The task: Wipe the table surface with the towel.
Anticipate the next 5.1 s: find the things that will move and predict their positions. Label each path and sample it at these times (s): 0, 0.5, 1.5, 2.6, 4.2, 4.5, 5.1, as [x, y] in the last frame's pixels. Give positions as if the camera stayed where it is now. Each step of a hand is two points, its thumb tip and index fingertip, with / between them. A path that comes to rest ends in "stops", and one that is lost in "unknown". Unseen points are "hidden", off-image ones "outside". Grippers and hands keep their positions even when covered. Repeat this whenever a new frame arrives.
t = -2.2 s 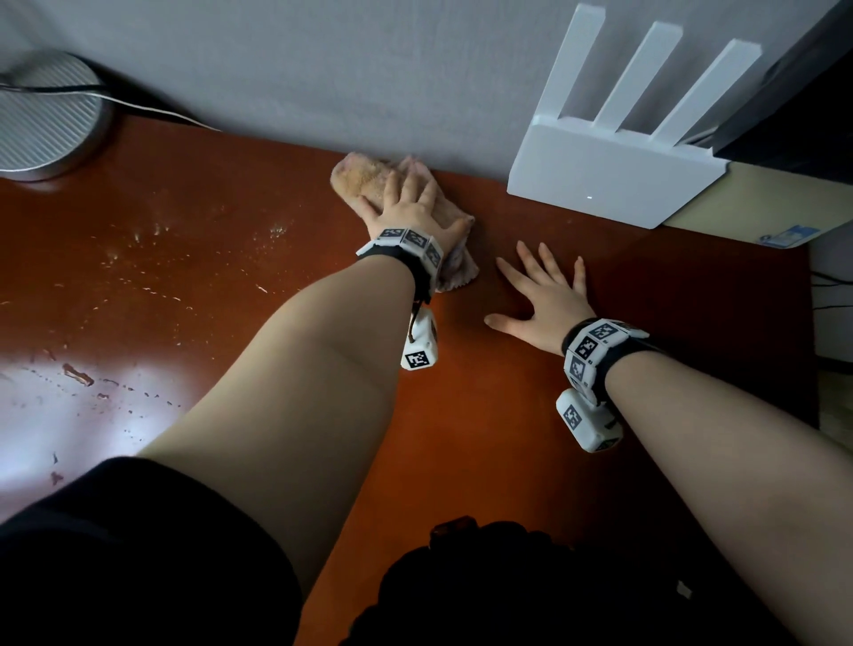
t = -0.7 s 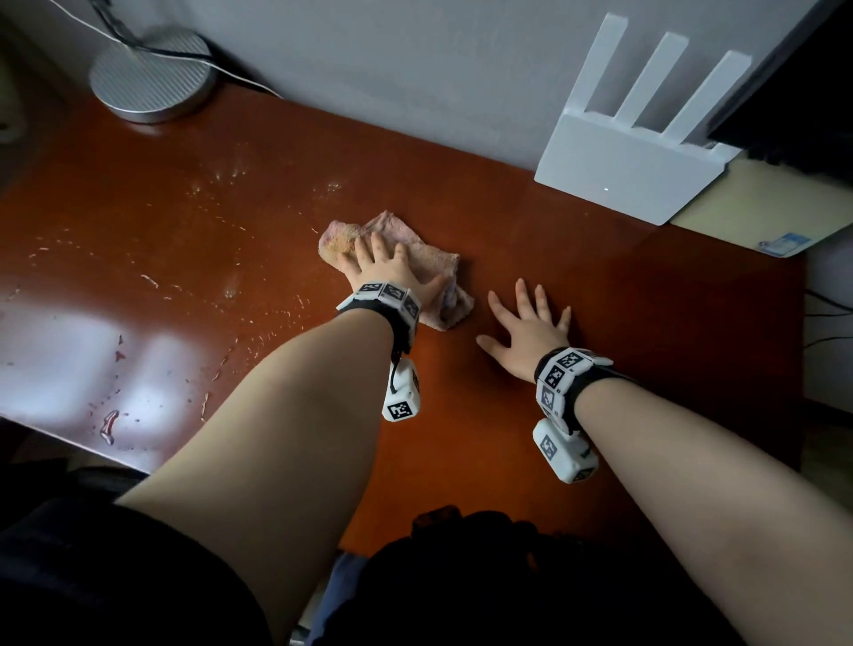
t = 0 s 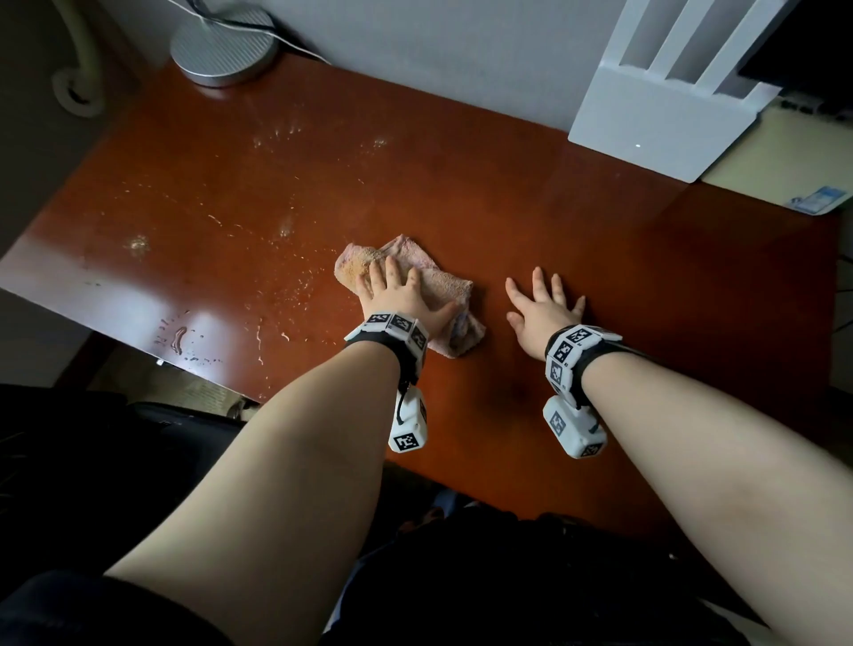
pink stained towel: [411, 290] [378, 347] [336, 371] [298, 360] [247, 351] [250, 347] [274, 323]
left hand: [463, 302]/[414, 262] [426, 377]/[394, 318] [368, 445]/[369, 375] [296, 397]/[318, 378] [265, 364]/[207, 323] [314, 368]/[225, 327] [320, 360]/[257, 297]
right hand: [511, 313]/[507, 281] [456, 383]/[461, 346] [420, 424]/[442, 382] [385, 402]/[405, 364] [375, 394]/[400, 355] [352, 405]/[399, 353] [347, 396]/[396, 331]

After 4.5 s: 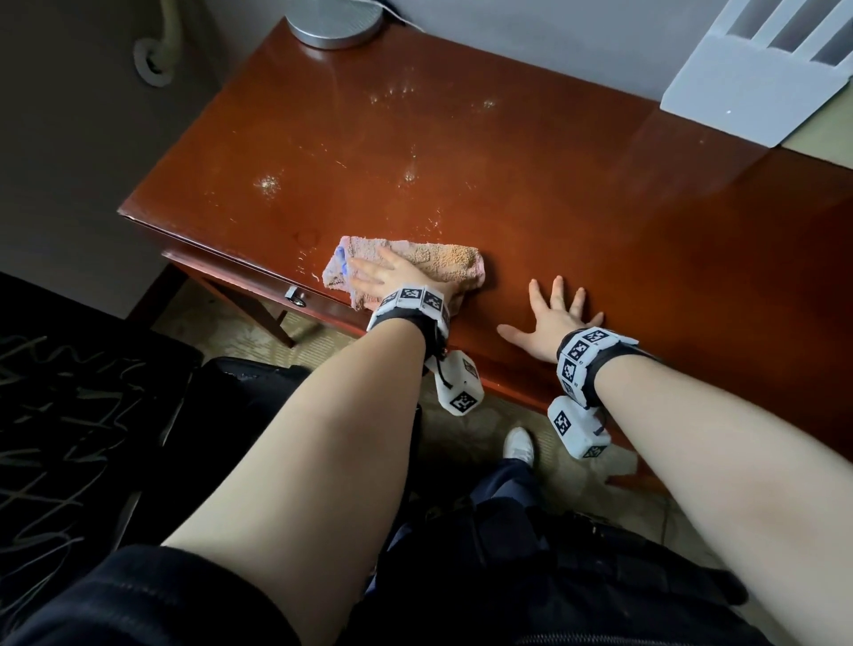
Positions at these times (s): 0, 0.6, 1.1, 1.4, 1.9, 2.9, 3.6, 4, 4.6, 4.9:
pink stained towel: [405, 268] [417, 252] [433, 230] [444, 212] [461, 184] [498, 119] [514, 85] [516, 75] [516, 81] [516, 73]
left hand: [468, 287]/[378, 250] [461, 287]/[400, 227] [465, 269]/[418, 206] [473, 250]/[430, 188] [485, 220]/[449, 159] [522, 154]/[488, 98] [545, 116]/[503, 66] [547, 97]/[510, 46] [519, 103]/[540, 63] [521, 92]/[533, 48]
right hand: [496, 327]/[531, 284] [490, 318]/[526, 264] [498, 283]/[526, 234] [506, 266]/[529, 221] [525, 219]/[546, 187] [555, 150]/[575, 128] [561, 126]/[585, 108] stops

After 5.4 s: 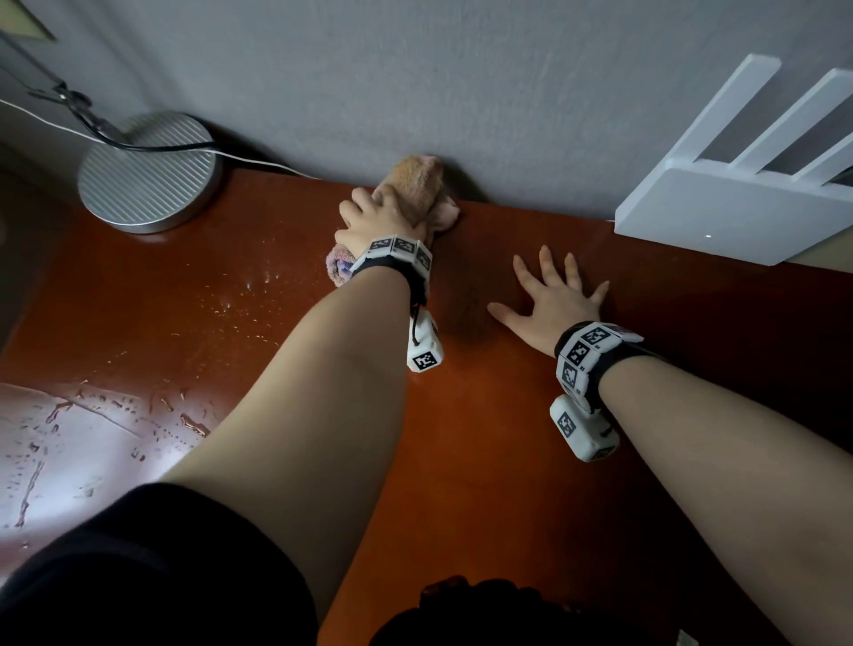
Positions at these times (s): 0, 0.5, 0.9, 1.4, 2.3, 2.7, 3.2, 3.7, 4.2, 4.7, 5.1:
pink stained towel: [397, 217] [407, 213] [365, 215] [341, 230] [307, 310] [293, 370] [277, 465] [248, 548] [211, 605] [172, 611] [132, 620]
left hand: [429, 222]/[382, 196] [408, 251]/[428, 201] [387, 213]/[381, 191] [384, 226]/[348, 192] [375, 310]/[305, 273] [363, 369]/[287, 325] [350, 471]/[273, 413] [323, 565]/[253, 492] [284, 640]/[230, 549] outside/[214, 583] outside/[187, 603]
right hand: [489, 301]/[513, 255] [468, 300]/[474, 248] [464, 298]/[467, 252] [420, 310]/[434, 251] [411, 344]/[429, 287] [394, 402]/[405, 340] [378, 494]/[382, 428] [357, 569]/[364, 496] [328, 601]/[342, 525] [262, 613]/[268, 537] [251, 608]/[262, 530]

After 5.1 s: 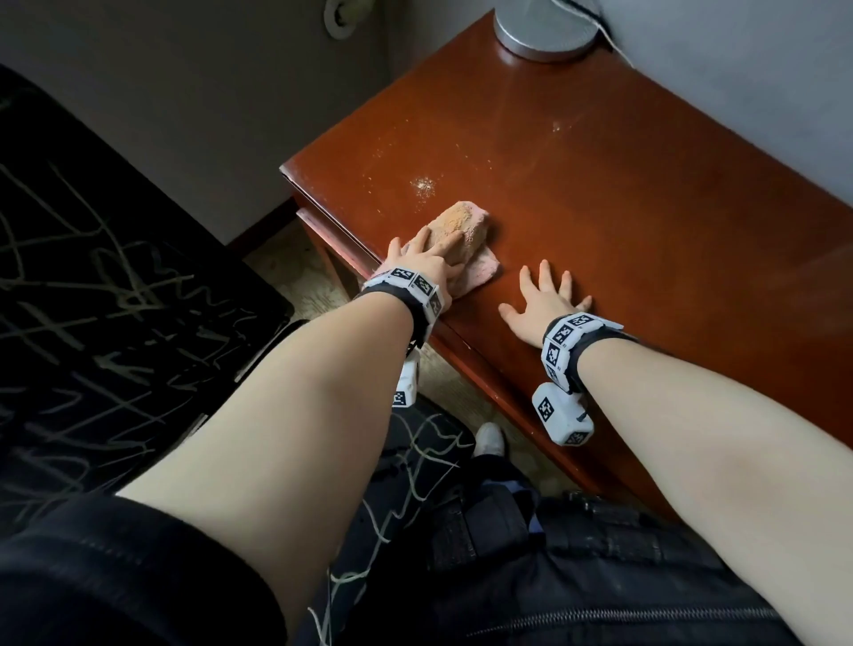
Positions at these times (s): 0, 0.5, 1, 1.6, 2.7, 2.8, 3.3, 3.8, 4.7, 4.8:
pink stained towel: [450, 253] [427, 251] [422, 247] [408, 224] [417, 199] [420, 198] [440, 189] [469, 174] [548, 131] [556, 126]
left hand: [437, 297]/[471, 273] [457, 278]/[434, 227] [430, 263]/[422, 217] [429, 260]/[416, 200] [465, 242]/[398, 178] [464, 243]/[400, 177] [480, 237]/[425, 166] [505, 223]/[457, 151] [576, 181]/[540, 107] [583, 177]/[547, 104]
right hand: [500, 305]/[522, 270] [508, 314]/[522, 266] [510, 297]/[525, 249] [510, 297]/[524, 253] [526, 262]/[539, 219] [531, 256]/[546, 214] [534, 252]/[551, 205] [541, 238]/[558, 198] [619, 194]/[642, 164] [619, 192]/[642, 162]

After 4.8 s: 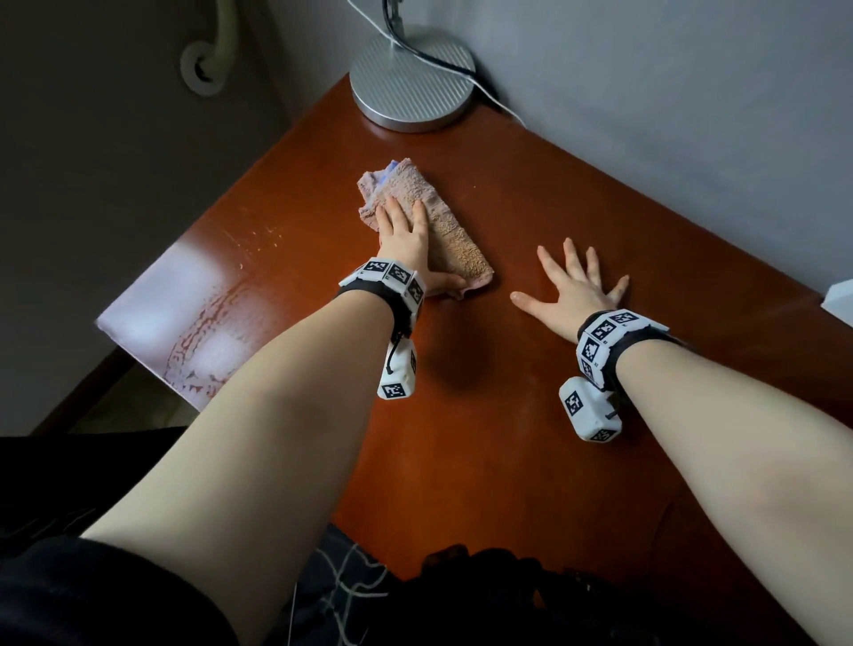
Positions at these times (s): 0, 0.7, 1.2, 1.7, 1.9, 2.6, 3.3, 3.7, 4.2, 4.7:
pink stained towel: [424, 228] [482, 175] [503, 155] [525, 138] [524, 145] [504, 153] [436, 172] [383, 210] [287, 281] [210, 356]
left hand: [465, 286]/[411, 199] [513, 232]/[472, 147] [529, 210]/[496, 126] [578, 183]/[514, 117] [538, 148]/[526, 100] [533, 160]/[509, 132] [452, 177]/[418, 156] [401, 213]/[368, 199] [307, 283]/[273, 268] [235, 361]/[212, 329]
right hand: [511, 296]/[537, 249] [534, 253]/[553, 212] [536, 249]/[557, 207] [550, 251]/[565, 209] [549, 251]/[564, 208] [551, 251]/[565, 209] [544, 256]/[562, 216] [484, 291]/[502, 248] [393, 343]/[401, 291] [337, 388]/[348, 334]

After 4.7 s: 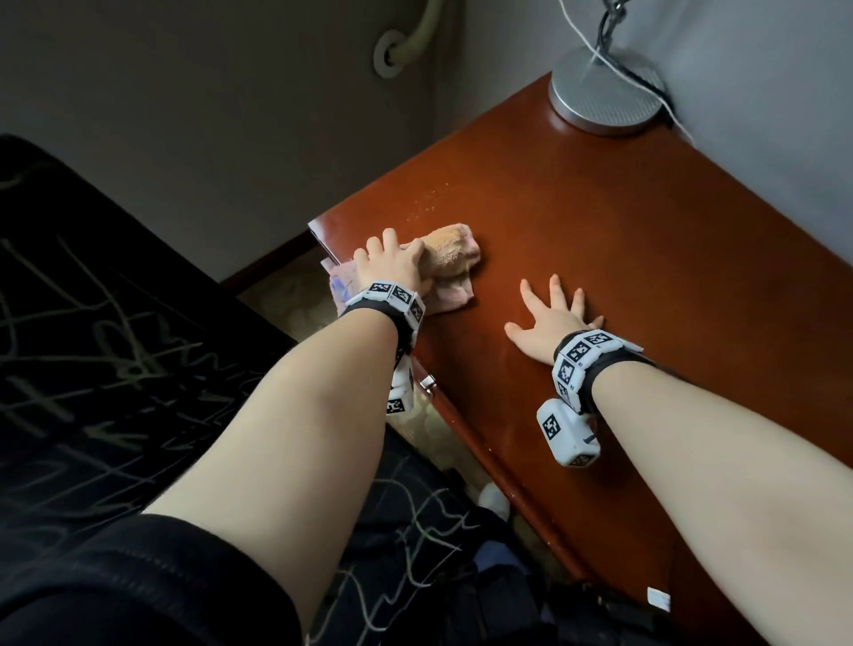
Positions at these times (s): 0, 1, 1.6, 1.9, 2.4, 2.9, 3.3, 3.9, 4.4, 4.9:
pink stained towel: [407, 270] [348, 230] [362, 237] [397, 220] [453, 178] [507, 131] [527, 115] [556, 165] [539, 223] [512, 347]
left hand: [427, 279]/[413, 249] [365, 233]/[357, 198] [414, 270]/[353, 206] [446, 254]/[392, 190] [497, 210]/[450, 149] [544, 173]/[509, 105] [563, 156]/[538, 92] [548, 202]/[573, 171] [517, 249]/[523, 209] [465, 357]/[506, 327]
right hand: [506, 324]/[520, 284] [479, 287]/[494, 244] [479, 287]/[494, 244] [484, 285]/[493, 242] [537, 238]/[556, 199] [563, 218]/[581, 181] [564, 218]/[581, 177] [608, 219]/[615, 169] [577, 241]/[571, 209] [532, 393]/[551, 376]

